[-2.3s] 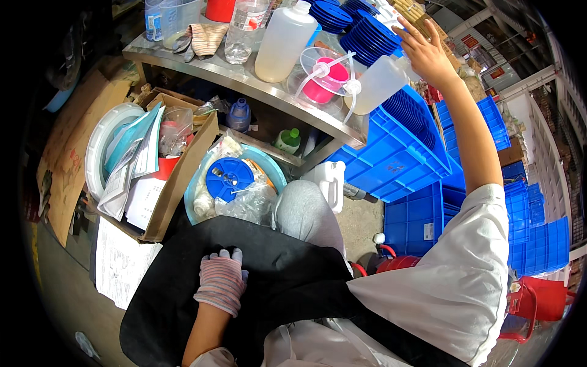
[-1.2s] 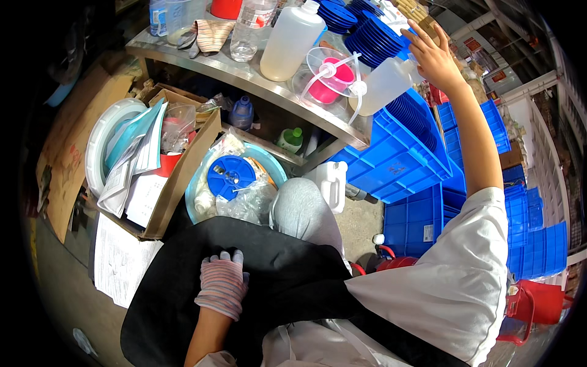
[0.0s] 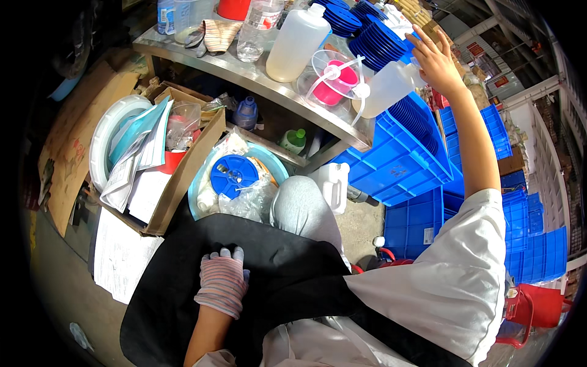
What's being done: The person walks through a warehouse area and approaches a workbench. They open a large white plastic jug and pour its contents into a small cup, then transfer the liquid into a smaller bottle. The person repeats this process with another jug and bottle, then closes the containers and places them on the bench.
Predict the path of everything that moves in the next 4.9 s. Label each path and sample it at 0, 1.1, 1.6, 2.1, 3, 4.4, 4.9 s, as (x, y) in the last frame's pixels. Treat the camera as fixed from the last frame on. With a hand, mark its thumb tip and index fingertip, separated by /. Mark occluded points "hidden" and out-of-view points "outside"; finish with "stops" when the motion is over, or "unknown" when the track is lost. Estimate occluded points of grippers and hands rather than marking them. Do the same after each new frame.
small clear plastic cup: (416, 70) hidden (420, 68) (424, 74) hidden (214, 22) hidden
left hand: (244, 274)/(234, 251) (247, 267)/(243, 255) (242, 271)/(234, 254) (248, 258)/(243, 241) (254, 231)/(251, 219) (255, 231)/(257, 223) (247, 230)/(248, 223)
right hand: (422, 66)/(414, 53) (423, 57)/(415, 41) (419, 72)/(417, 55) (427, 80)/(429, 69) (275, 154)/(270, 139) (198, 25)/(217, 13) (196, 24)/(228, 6)

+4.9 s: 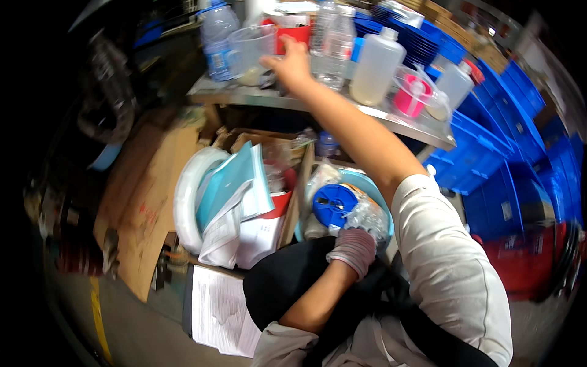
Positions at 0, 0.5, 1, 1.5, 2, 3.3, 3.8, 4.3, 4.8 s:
white nozzle cap with tube: (439, 99) (437, 96) (433, 99) (518, 75) (492, 47) hidden (463, 65) stops
white nozzle cap with tube: (416, 88) (416, 88) (416, 88) (416, 88) (416, 88) (454, 22) outside (391, 17) (383, 29)
right hand: (256, 64)/(280, 41) (435, 102)/(441, 99) (443, 112)/(436, 101) (526, 77)/(523, 72) (496, 31)/(499, 33) (445, 28)/(446, 12) outside (385, 12)/(384, 14) (383, 21)/(379, 22)

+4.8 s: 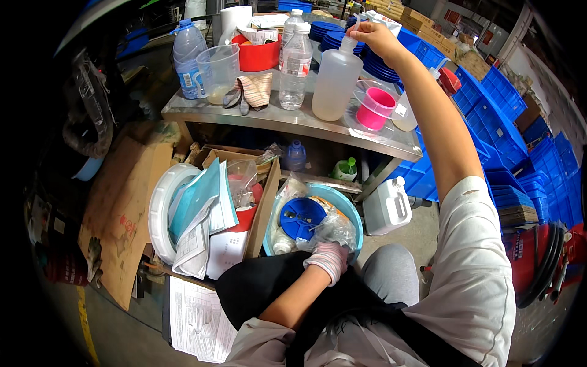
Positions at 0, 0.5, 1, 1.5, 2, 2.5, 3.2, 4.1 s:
right hand: (348, 34)/(345, 35) (346, 45)/(341, 34) (341, 47)/(341, 40) (338, 40)/(340, 44) (340, 41)/(341, 41) (334, 40)/(342, 40) (444, 81)/(445, 75) (430, 68)/(429, 64)

